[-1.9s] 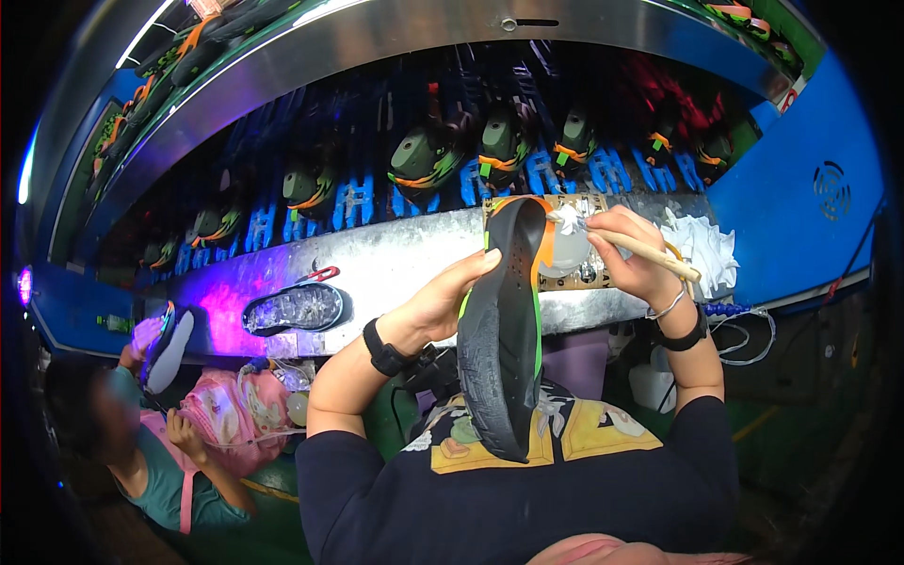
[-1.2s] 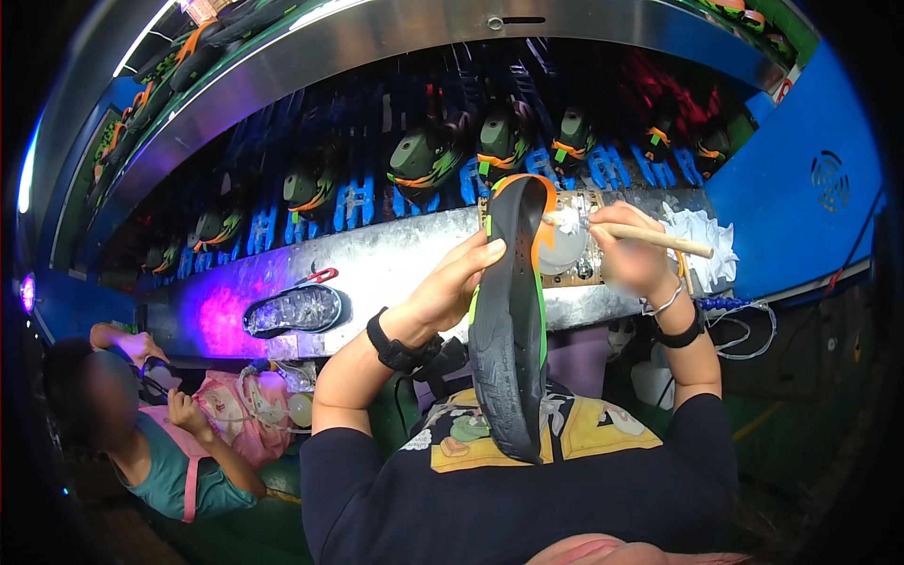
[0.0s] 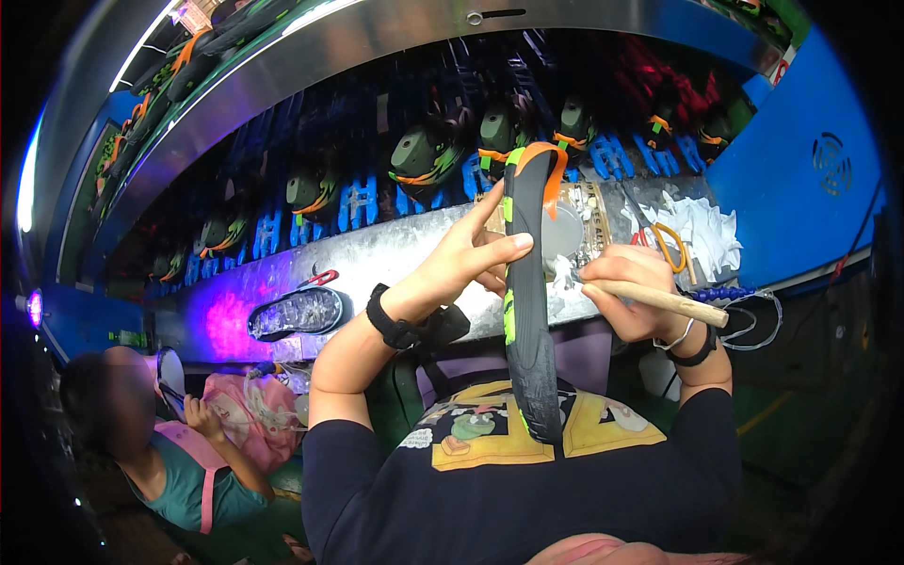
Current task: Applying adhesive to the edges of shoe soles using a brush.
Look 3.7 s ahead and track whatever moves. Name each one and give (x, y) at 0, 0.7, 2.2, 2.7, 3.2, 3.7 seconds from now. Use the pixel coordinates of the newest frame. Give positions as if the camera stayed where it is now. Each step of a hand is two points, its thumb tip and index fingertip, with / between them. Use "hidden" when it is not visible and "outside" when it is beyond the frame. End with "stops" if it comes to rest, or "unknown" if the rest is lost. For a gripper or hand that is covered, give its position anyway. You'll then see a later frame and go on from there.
wooden-handled glue brush: (643, 294) (664, 239) (663, 235) (701, 254) (710, 266) (711, 272)
black sole with orange heel: (531, 290) (518, 280) (519, 272) outside outside outside
left hand: (523, 241)/(501, 185) (525, 233)/(510, 168) (539, 226)/(523, 165) outside outside outside
right hand: (591, 289)/(594, 282) (627, 243)/(624, 240) (637, 235)/(633, 222) (686, 248)/(684, 232) (697, 260)/(694, 244) (699, 264)/(695, 251)

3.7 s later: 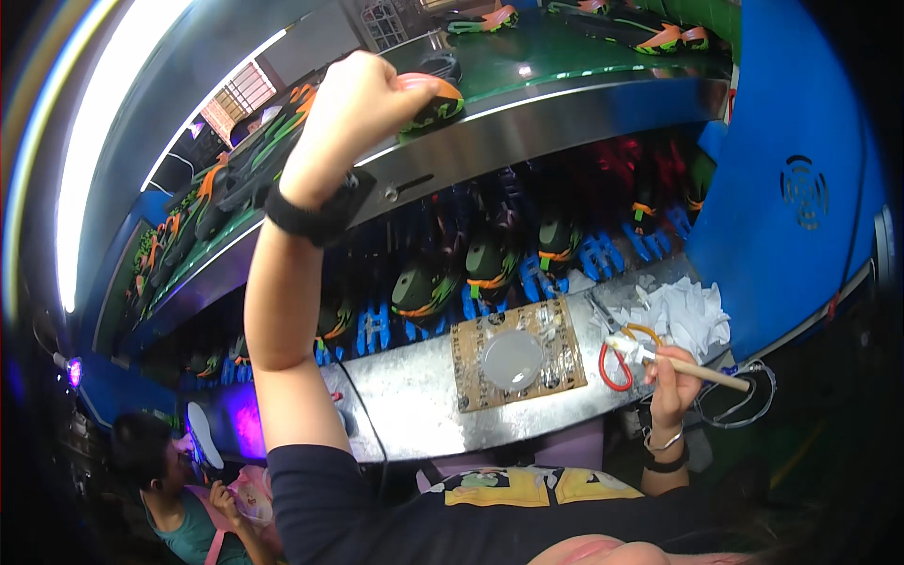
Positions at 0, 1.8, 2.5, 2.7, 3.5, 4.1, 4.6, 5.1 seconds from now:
wooden-handled glue brush: (678, 366) hidden (635, 372) (632, 381) (640, 391) (567, 350) (555, 345) (565, 341)
black sole with orange heel: (431, 96) (408, 51) (408, 51) (408, 51) (408, 51) hidden hidden hidden
black sole with orange heel: hidden (273, 152) (273, 152) (272, 151) (284, 132) (397, 420) (417, 430) (385, 350)
left hand: (427, 91)/(391, 106) outside (325, 279)/(303, 245) (244, 194)/(212, 195) (226, 152)/(224, 148) (336, 385)/(368, 351) (388, 444)/(421, 402) (398, 422)/(385, 360)
right hand: (663, 362)/(660, 349) (580, 330)/(575, 315) (619, 369)/(617, 354) (616, 378)/(613, 364) (606, 391)/(604, 379) (538, 361)/(538, 355) (533, 358)/(534, 352) (543, 357)/(541, 353)

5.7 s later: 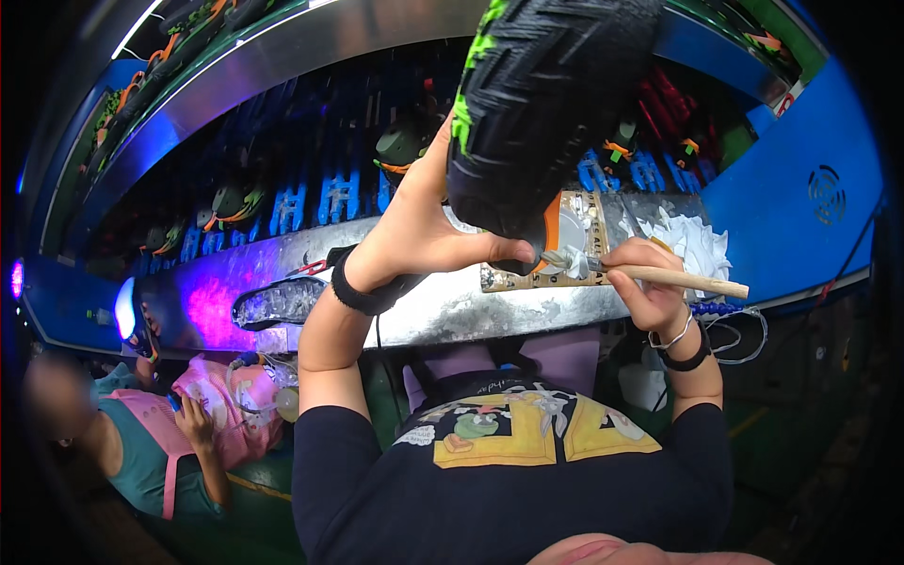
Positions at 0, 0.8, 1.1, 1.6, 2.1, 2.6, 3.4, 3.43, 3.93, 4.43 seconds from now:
wooden-handled glue brush: (647, 274) (651, 276) (654, 271) (641, 283) (658, 242) (660, 307) (732, 324) (733, 322) (730, 307) (721, 291)
black sole with orange heel: (537, 127) (515, 158) (527, 171) (543, 181) (561, 219) (554, 189) outside stops
left hand: (523, 264)/(505, 128) (530, 245)/(526, 145) (538, 217)/(537, 147) (552, 231)/(550, 158) (567, 268)/(571, 177) (572, 236)/(563, 165) outside outside outside outside
right hand: (613, 274)/(611, 263) (615, 279)/(615, 267) (620, 268)/(621, 260) (609, 272)/(613, 262) (632, 218)/(641, 204) (630, 306)/(629, 297) (727, 315)/(727, 303) (727, 314)/(726, 303) (726, 300)/(723, 290) (715, 284)/(712, 273)

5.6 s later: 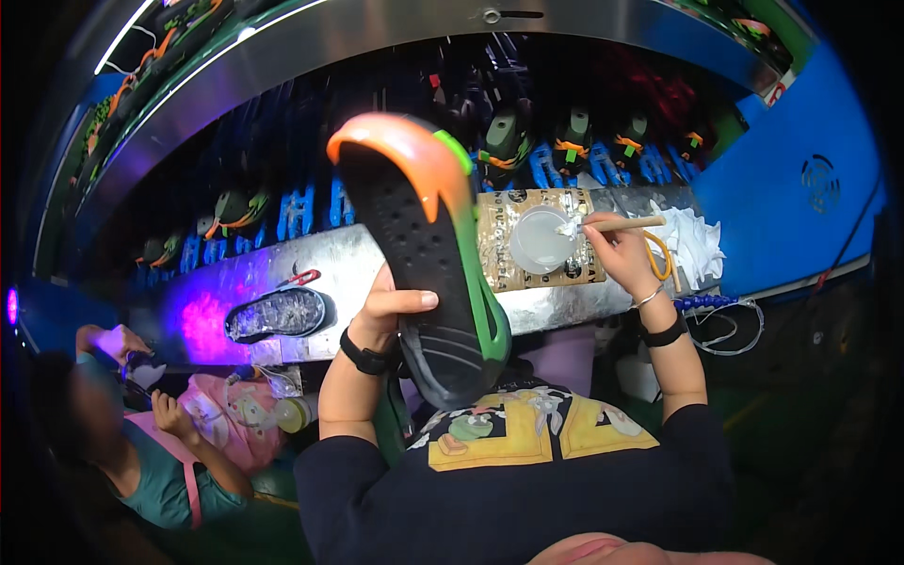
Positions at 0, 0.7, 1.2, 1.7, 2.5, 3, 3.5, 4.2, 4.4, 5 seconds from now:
wooden-handled glue brush: (614, 225) (639, 228) (619, 248) (621, 242) (614, 252) (625, 321) (637, 325) (656, 235) (650, 257) (696, 291)
black sole with orange heel: (428, 261) (437, 259) (480, 342) (482, 342) (512, 321) (509, 300) (498, 294) (508, 298) (504, 284) outside
left hand: (425, 299)/(451, 240) (389, 201)/(435, 200) (480, 265)/(513, 285) (487, 268)/(515, 281) (513, 271)/(516, 232) (521, 252)/(508, 192) (523, 244)/(513, 184) (534, 258)/(526, 191) (531, 240)/(515, 179) outside
right hand: (588, 231)/(587, 228) (607, 233)/(605, 223) (587, 243)/(585, 230) (585, 239)/(586, 229) (580, 242)/(582, 239) (578, 313)/(582, 307) (595, 331)/(593, 321) (620, 232)/(621, 224) (628, 254)/(626, 244) (687, 288)/(682, 273)

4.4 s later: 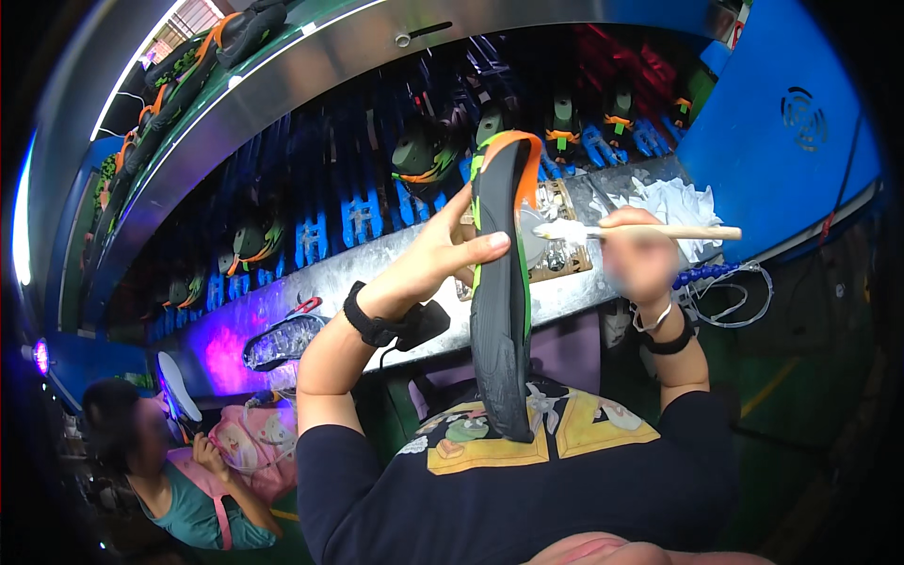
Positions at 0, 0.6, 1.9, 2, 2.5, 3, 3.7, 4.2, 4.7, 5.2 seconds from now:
wooden-handled glue brush: (638, 232) (696, 261) (697, 236) (702, 242) (694, 245) (586, 223) (582, 231) (567, 265) (562, 278) (566, 270)
black sole with orange heel: (503, 282) outside outside stops
black sole with orange heel: hidden (224, 28) (227, 24) (224, 30) (139, 127) (411, 329) (388, 274) (372, 194) (376, 187) (430, 202)
left hand: (501, 233)/(489, 176) outside (270, 16)/(217, 48) (264, 26)/(212, 56) unknown
right hand: (614, 233)/(611, 222) (686, 259)/(679, 244) (687, 231)/(680, 222) (692, 237)/(685, 228) (678, 238)/(670, 229) (557, 232)/(556, 225) (556, 245)/(555, 241) (531, 277)/(525, 266) (528, 294)/(522, 285) (529, 280)/(523, 272)

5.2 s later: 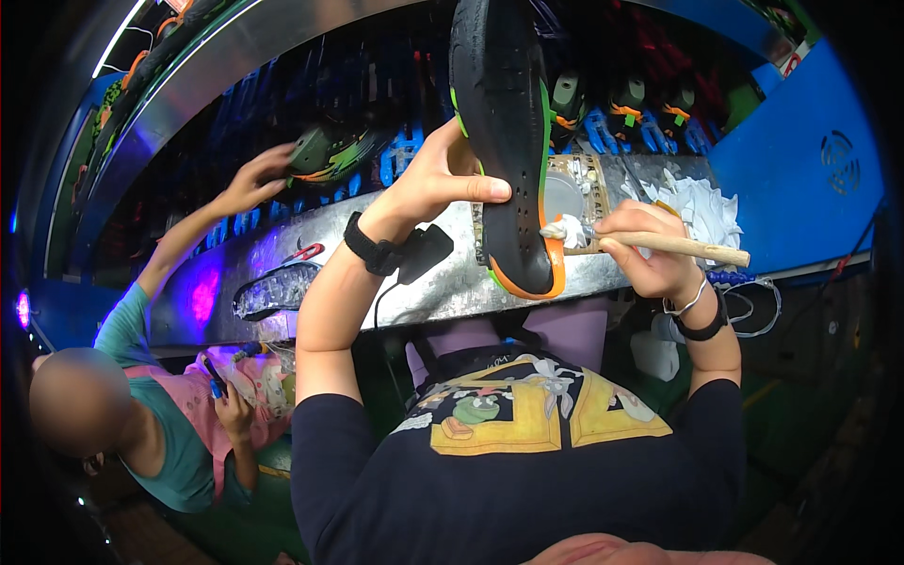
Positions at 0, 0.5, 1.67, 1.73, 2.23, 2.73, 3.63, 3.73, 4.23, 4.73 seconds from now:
wooden-handled glue brush: (646, 242) (641, 272) (699, 264) (731, 267) (743, 288) (749, 279) (742, 274) (727, 263) (609, 203) (608, 218)
black sole with orange heel: (507, 148) (521, 160) (559, 169) (574, 160) outside outside hidden hidden hidden hidden
black sole with orange heel: hidden hidden hidden hidden hidden outside outside outside (378, 161) (396, 224)
left hand: (511, 195)/(515, 118) (524, 206)/(531, 133) (581, 193)/(585, 144) (619, 126)/(632, 115) outside outside outside outside (373, 203)/(424, 121) (354, 194)/(399, 179)
right hand: (607, 245)/(605, 235) (598, 261)/(600, 249) (672, 258)/(674, 247) (719, 263)/(719, 247) (734, 276)/(733, 265) (741, 267)/(738, 259) (729, 264)/(728, 250) (711, 254)/(711, 241) (580, 209)/(580, 204) (581, 227)/(580, 223)

